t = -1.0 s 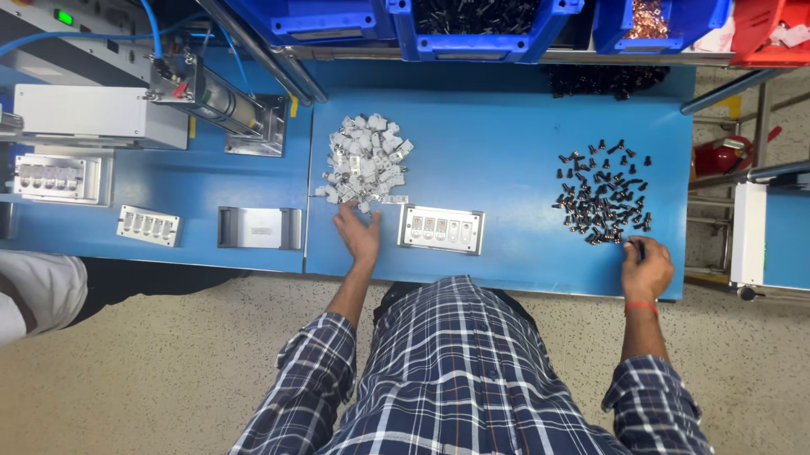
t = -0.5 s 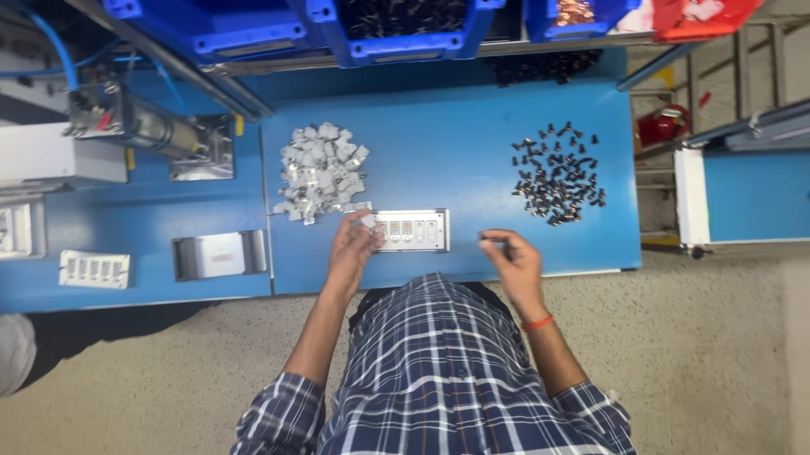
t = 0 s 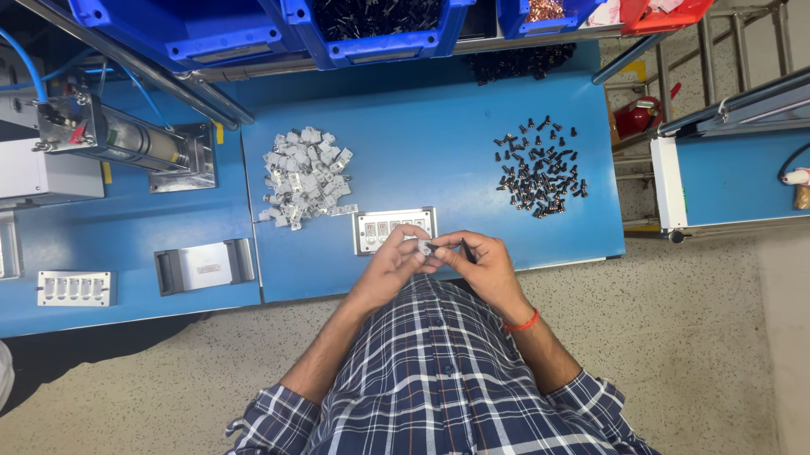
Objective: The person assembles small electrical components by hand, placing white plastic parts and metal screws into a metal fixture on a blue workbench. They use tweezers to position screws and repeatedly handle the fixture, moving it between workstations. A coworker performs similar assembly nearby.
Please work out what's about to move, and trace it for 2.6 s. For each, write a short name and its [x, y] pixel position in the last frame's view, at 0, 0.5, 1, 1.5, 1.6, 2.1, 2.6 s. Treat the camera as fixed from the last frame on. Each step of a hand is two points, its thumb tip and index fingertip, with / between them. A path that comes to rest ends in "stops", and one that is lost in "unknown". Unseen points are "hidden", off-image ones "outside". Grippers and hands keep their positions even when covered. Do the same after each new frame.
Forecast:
dark tweezers: [468, 253] [474, 247] [468, 247] [474, 252] [473, 252] [501, 246] [479, 255]
right hand: [441, 252]/[436, 242] [443, 244]/[450, 240] [438, 251]/[435, 238] [442, 249]/[443, 238] [442, 250]/[444, 238] [478, 241]/[475, 239] [460, 248]/[460, 252]

